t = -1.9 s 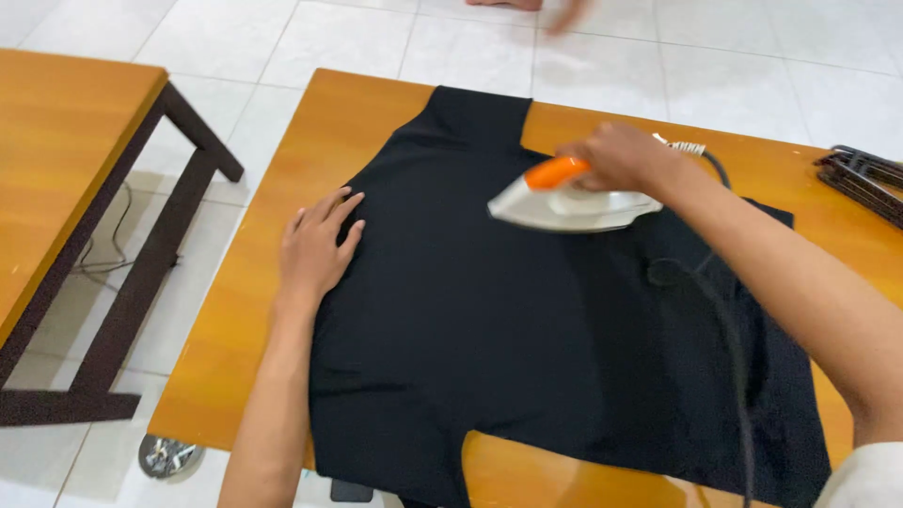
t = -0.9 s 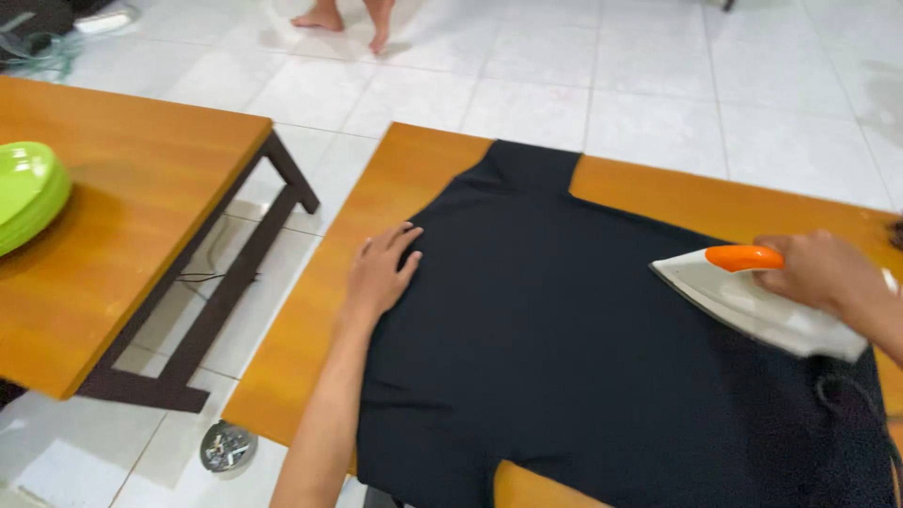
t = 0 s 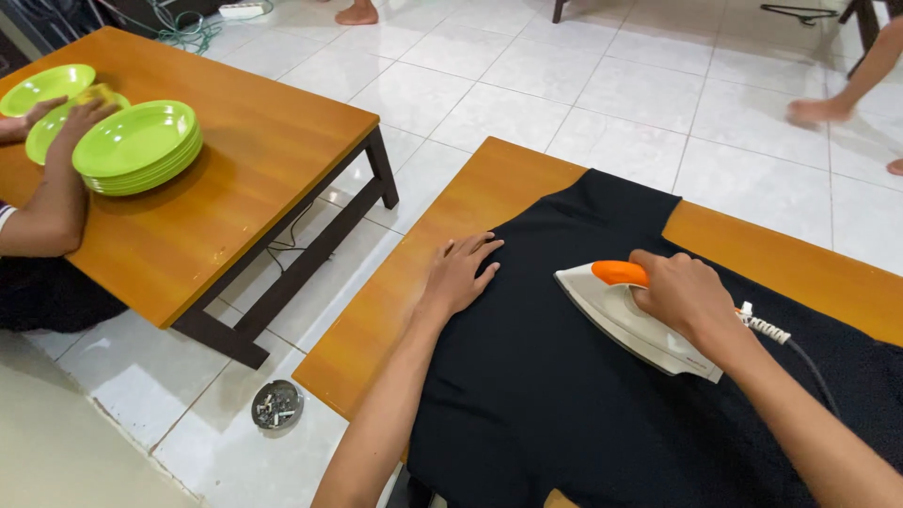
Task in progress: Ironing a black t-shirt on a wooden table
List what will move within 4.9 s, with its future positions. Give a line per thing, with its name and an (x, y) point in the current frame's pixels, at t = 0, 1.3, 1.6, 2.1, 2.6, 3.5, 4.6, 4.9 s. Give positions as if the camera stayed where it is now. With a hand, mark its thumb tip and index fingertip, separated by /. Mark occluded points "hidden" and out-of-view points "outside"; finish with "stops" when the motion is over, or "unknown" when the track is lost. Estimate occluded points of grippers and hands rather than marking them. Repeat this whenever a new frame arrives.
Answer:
white iron with orange handle: (642, 317) (585, 328) (580, 324) (573, 331) (569, 338) (550, 359) (537, 397) (617, 413)
right hand: (645, 293)/(636, 271) (579, 307)/(565, 291) (576, 309)/(561, 288) (565, 311)/(558, 292) (565, 319)/(552, 298) (547, 336)/(536, 323) (538, 380)/(522, 350) (627, 396)/(603, 368)

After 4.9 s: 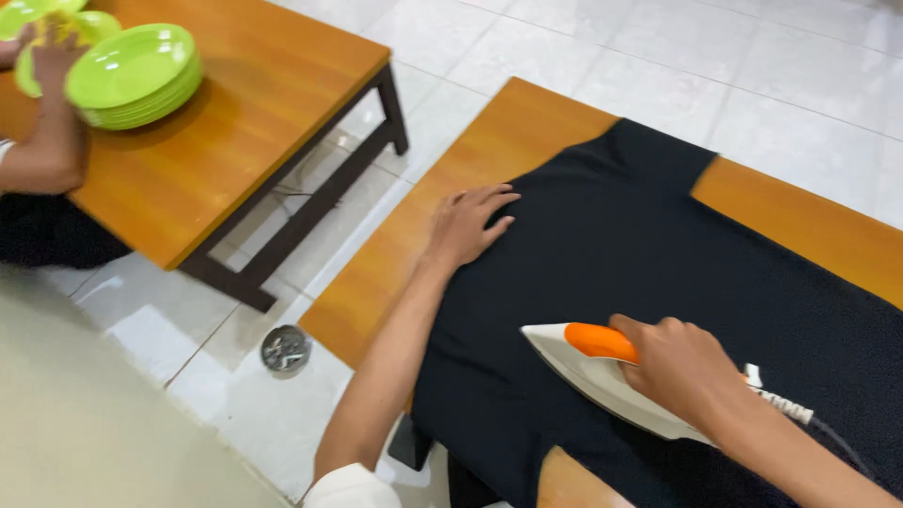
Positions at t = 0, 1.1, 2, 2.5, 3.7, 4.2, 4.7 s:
white iron with orange handle: (624, 377) (599, 407) (701, 460) (544, 356) (568, 327) (618, 253) (623, 229)
left hand: (510, 219)/(519, 196) (507, 220)/(518, 199) (508, 218)/(518, 198) (508, 219)/(517, 198) (489, 211)/(514, 197) (487, 210)/(508, 198) (505, 220)/(508, 201)
right hand: (637, 361)/(614, 331) (584, 400)/(580, 354) (674, 451)/(674, 399) (523, 334)/(504, 294) (531, 303)/(531, 278) (585, 211)/(601, 189) (593, 193)/(603, 169)

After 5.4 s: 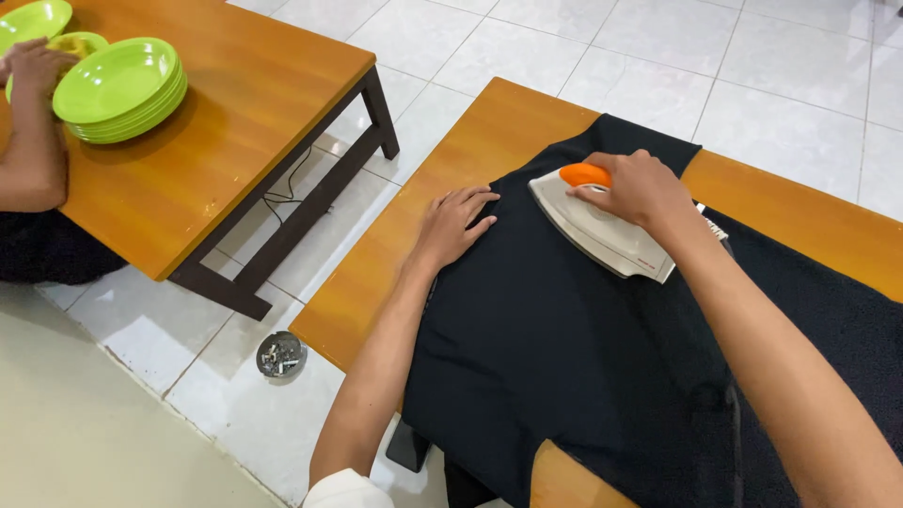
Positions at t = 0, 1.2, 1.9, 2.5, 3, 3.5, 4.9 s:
white iron with orange handle: (610, 223) (607, 207) (605, 203) (609, 206) (606, 209) (604, 217) (862, 320)
right hand: (572, 186)/(585, 166) (570, 176)/(585, 160) (571, 173)/(586, 157) (573, 172)/(591, 158) (569, 181)/(585, 165) (567, 192)/(579, 173) (827, 305)/(815, 265)

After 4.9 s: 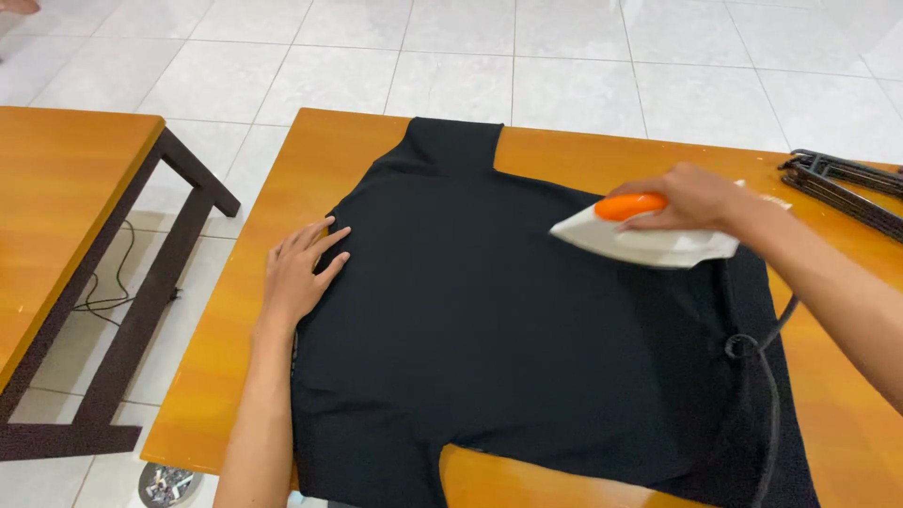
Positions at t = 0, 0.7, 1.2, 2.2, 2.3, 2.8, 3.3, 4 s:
white iron with orange handle: (652, 231) (678, 217) (615, 300) (562, 272) (545, 286) (514, 297) (512, 298) (507, 285)
left hand: (346, 253)/(350, 228) (344, 260)/(341, 232) (487, 200)/(482, 171) (407, 251)/(394, 218) stops
right hand: (626, 229)/(610, 198) (646, 200)/(646, 173) (585, 291)/(574, 260) (521, 259)/(531, 233) (507, 280)/(510, 249) (475, 294)/(478, 263) (476, 300)/(470, 270) (471, 278)/(472, 250)

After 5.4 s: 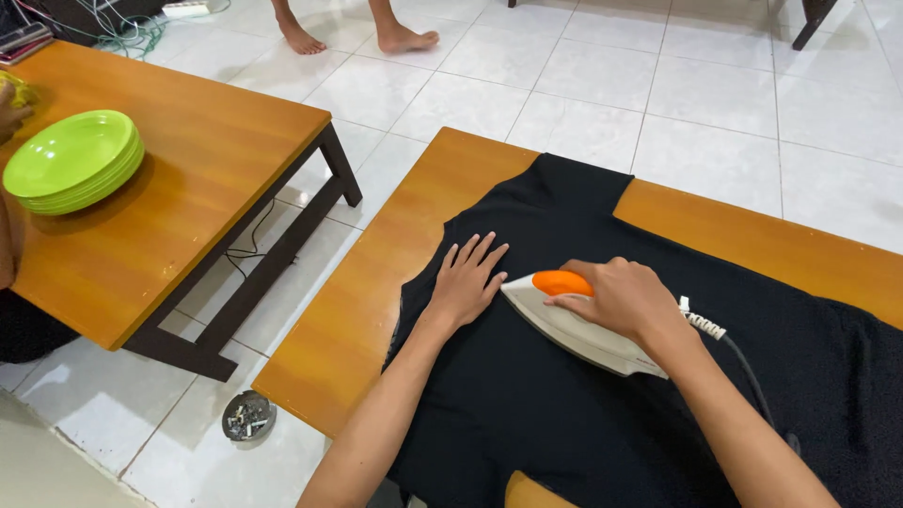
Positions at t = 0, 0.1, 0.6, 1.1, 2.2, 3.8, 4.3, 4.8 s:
white iron with orange handle: (586, 323) (585, 320) (584, 317) (578, 309) (551, 304) stops
left hand: (503, 275)/(505, 248) (501, 274)/(505, 249) (496, 287)/(503, 260) (482, 283)/(494, 262) (468, 261)/(480, 247) unknown
right hand: (551, 302)/(559, 279) (550, 297)/(561, 274) (548, 298)/(556, 273) (548, 297)/(555, 273) (518, 287)/(530, 265) (515, 290)/(528, 269) stops

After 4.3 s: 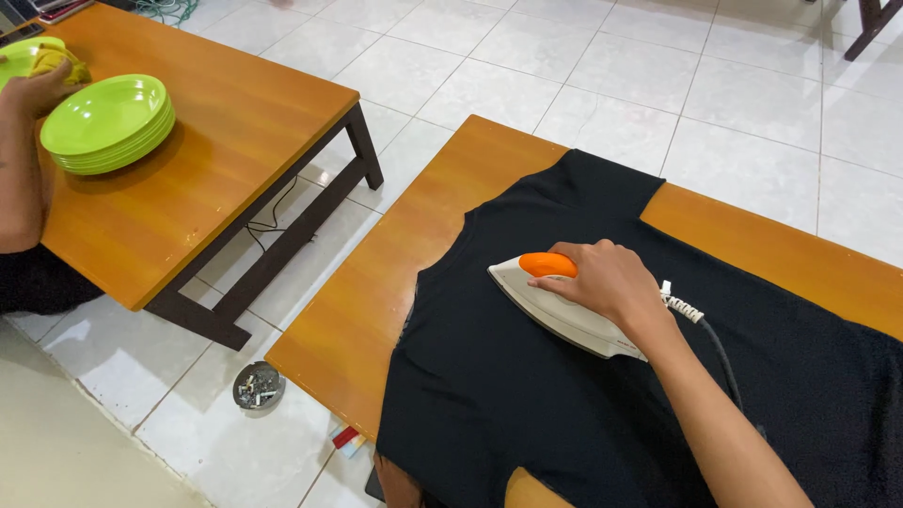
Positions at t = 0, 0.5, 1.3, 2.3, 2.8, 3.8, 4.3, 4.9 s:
white iron with orange handle: (573, 305) (574, 305) (574, 316) (575, 309) (582, 295) (600, 252) (579, 231) (571, 233)
right hand: (531, 287)/(549, 266) (531, 285)/(549, 266) (542, 305)/(545, 280) (539, 289)/(552, 267) (545, 272)/(559, 251) (563, 225)/(588, 209) (547, 195)/(571, 183) (535, 204)/(559, 191)

